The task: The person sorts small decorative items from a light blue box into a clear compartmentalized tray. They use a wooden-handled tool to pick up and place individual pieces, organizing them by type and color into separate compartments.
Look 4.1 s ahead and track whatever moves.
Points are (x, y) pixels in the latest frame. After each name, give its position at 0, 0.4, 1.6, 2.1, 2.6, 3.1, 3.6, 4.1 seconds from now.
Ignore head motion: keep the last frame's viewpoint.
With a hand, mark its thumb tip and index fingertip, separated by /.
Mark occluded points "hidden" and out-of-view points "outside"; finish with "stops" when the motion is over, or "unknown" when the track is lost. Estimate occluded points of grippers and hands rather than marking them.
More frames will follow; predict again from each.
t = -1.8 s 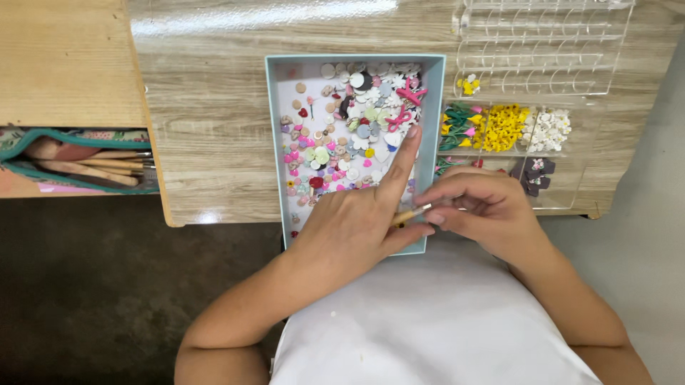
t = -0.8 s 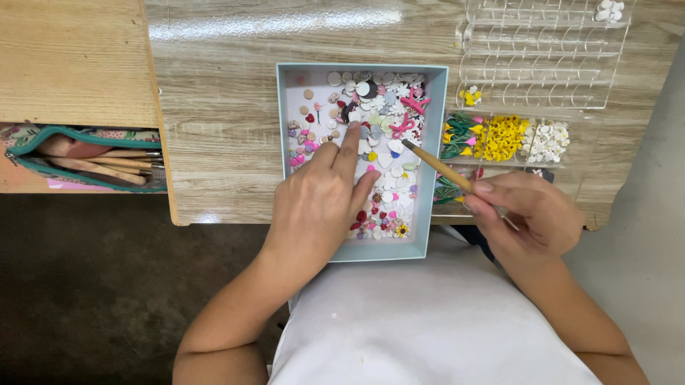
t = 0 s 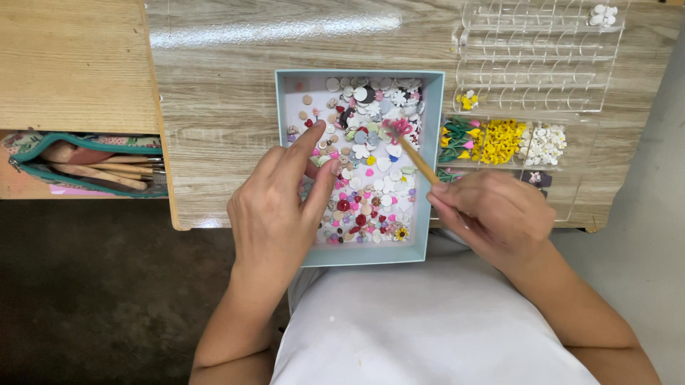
light blue box: (359, 167) (359, 167) (361, 167) (362, 167) (373, 119) (369, 115) stops
wooden-handled craft tool: (424, 168) (426, 169) (408, 132) (414, 143) (450, 144) (428, 179) (383, 194) (417, 204)
pink bow charm: (400, 126) (411, 86) stops
left hand: (333, 161)/(321, 128) (331, 162)/(322, 130) (294, 165)/(271, 206) (289, 158)/(267, 200) (290, 106)/(277, 150) (346, 181)/(326, 173) (384, 182)/(396, 170) (414, 185)/(434, 182)
right hand: (431, 200)/(446, 202) (432, 197)/(448, 204) (413, 157)/(418, 159) (430, 165)/(444, 169) (476, 156)/(489, 161) (495, 194)/(485, 180) (499, 253)/(518, 229) (549, 195)/(551, 186)

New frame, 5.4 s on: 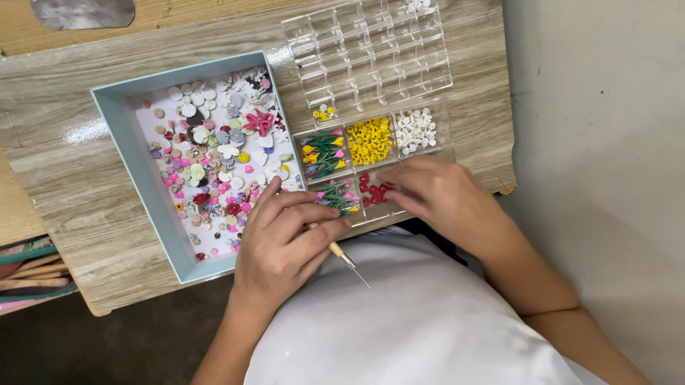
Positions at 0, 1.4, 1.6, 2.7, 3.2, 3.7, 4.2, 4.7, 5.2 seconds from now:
bunch of small red charms: (376, 191) (380, 192) (380, 192) (380, 192) (369, 198) (366, 202) (417, 173) stops
left hand: (342, 238)/(349, 224) (343, 241)/(351, 224) (343, 237)/(349, 223) (345, 234)/(347, 223) (345, 234)/(345, 222) (344, 231)/(343, 221) (343, 219)/(342, 222) stops
right hand: (388, 193)/(381, 182) (431, 169)/(428, 162) (403, 185)/(398, 185) (438, 171)/(437, 171) (375, 199)/(375, 196) (368, 196)/(371, 197) (432, 175)/(423, 163) (392, 193)/(400, 202) (435, 180)/(435, 176)

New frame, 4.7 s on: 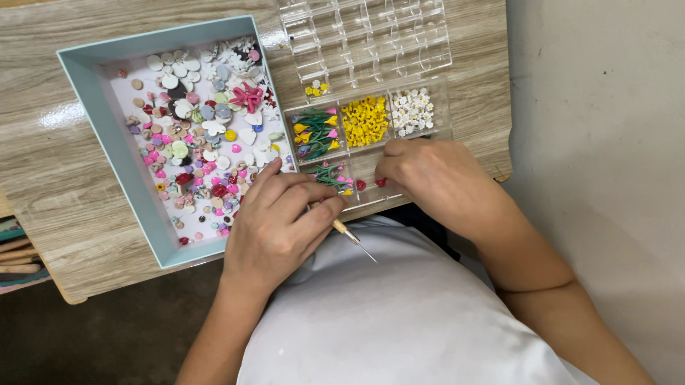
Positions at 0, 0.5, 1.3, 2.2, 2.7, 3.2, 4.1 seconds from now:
wooden-handled craft tool: (332, 220) (332, 219) (330, 220) (264, 228) (90, 209) (95, 206) (93, 212)
bunch of small red charms: (417, 157) (419, 159) (409, 157) hidden hidden hidden (321, 190)
left hand: (342, 203)/(336, 204) (341, 202)/(336, 203) (341, 201)/(334, 204) (267, 212)/(292, 207) (130, 214)/(130, 197) (128, 225)/(132, 201) (124, 224)/(125, 204)
right hand: (388, 178)/(397, 188) (434, 164)/(434, 160) (413, 161)/(413, 157) (405, 163)/(397, 155) (334, 173)/(326, 166) (251, 192)/(246, 186) (196, 197)/(190, 186)

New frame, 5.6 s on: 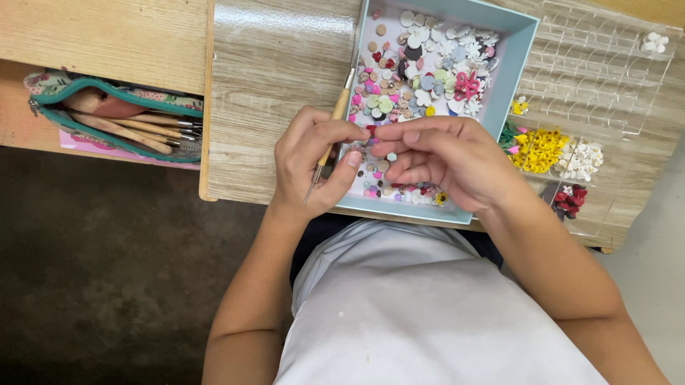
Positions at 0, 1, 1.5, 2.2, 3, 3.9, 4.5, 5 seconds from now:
wooden-handled craft tool: (334, 125) (333, 124) (331, 125) (332, 125) (327, 123) (328, 122) (361, 131) (512, 163)
tiny pale blue flower: (392, 157) (403, 165) hidden hidden hidden hidden (518, 193) (542, 203)
tiny pale blue flower: hidden (418, 167) hidden hidden hidden hidden (524, 179) (547, 189)
tiny pale blue flower: hidden hidden hidden (421, 165) hidden hidden (528, 173) (549, 182)
tiny pale blue flower: hidden hidden hidden hidden hidden (367, 170) (511, 171) (533, 177)
left hand: (357, 152)/(364, 135) (356, 151)/(363, 135) (357, 150)/(364, 134) (356, 151)/(363, 135) (335, 139)/(358, 134) (339, 138)/(360, 132) (378, 150)/(398, 145) (532, 185)/(530, 176)
right hand: (405, 138)/(379, 131) (434, 128)/(370, 139) (386, 174)/(376, 166) (432, 157)/(410, 159) (375, 175)/(365, 165) (369, 179)/(369, 163) (576, 131)/(495, 130) (621, 136)/(508, 137)

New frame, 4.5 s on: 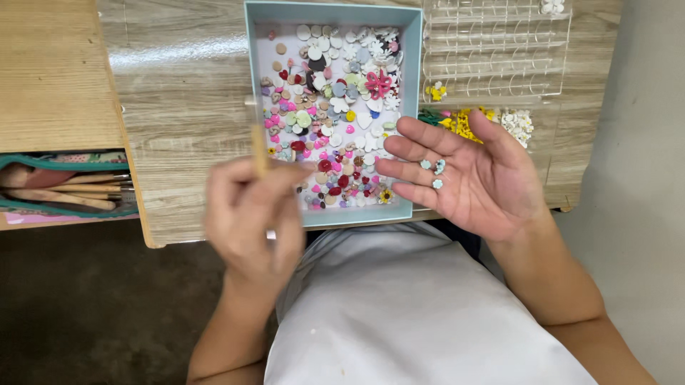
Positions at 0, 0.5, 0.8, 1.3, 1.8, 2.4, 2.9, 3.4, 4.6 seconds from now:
wooden-handled craft tool: (260, 160) (418, 158) (408, 150) (414, 155) (393, 160) (325, 162) (234, 171) (243, 181) (240, 178)
tiny pale blue flower: (437, 184) (460, 189) (472, 189) (499, 173) hidden hidden hidden hidden hidden
tiny pale blue flower: (439, 169) (462, 174) (474, 175) (503, 164) (506, 175) hidden hidden hidden hidden
tiny pale blue flower: (441, 163) (462, 167) (472, 167) (495, 159) hidden hidden hidden hidden hidden
tiny pale blue flower: (425, 164) (446, 166) (453, 162) (493, 166) hidden hidden hidden hidden hidden
left hand: (285, 174)/(298, 167) (441, 175)/(437, 168) (430, 167)/(432, 155) (437, 173)/(445, 159) (416, 176)/(425, 163) (351, 171)/(356, 158) (261, 174)/(265, 163) (266, 190)/(273, 177) (262, 186)/(270, 176)
right hand: (473, 114)/(401, 128) (515, 111)/(416, 132) (548, 114)/(430, 129) (541, 128)/(484, 127) (550, 155)/(496, 128) (510, 170)/(488, 147) (356, 184)/(352, 179) (337, 189)/(340, 181) (343, 170)/(345, 171)

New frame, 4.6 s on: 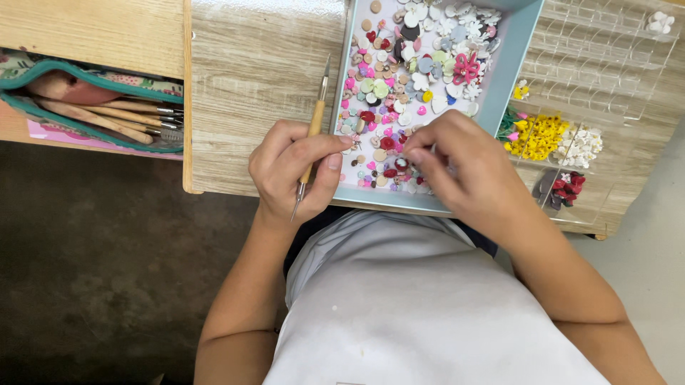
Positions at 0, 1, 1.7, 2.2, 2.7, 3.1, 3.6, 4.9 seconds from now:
tiny pale blue flower: hidden hidden hidden hidden (493, 174) (474, 187) hidden hidden
right hand: (414, 151)/(412, 152) (474, 140)/(463, 150) (429, 175)/(425, 171) (425, 172)/(422, 171) (494, 174)/(484, 176) (492, 168)/(482, 177) (416, 193)/(404, 188) (476, 141)/(467, 133)

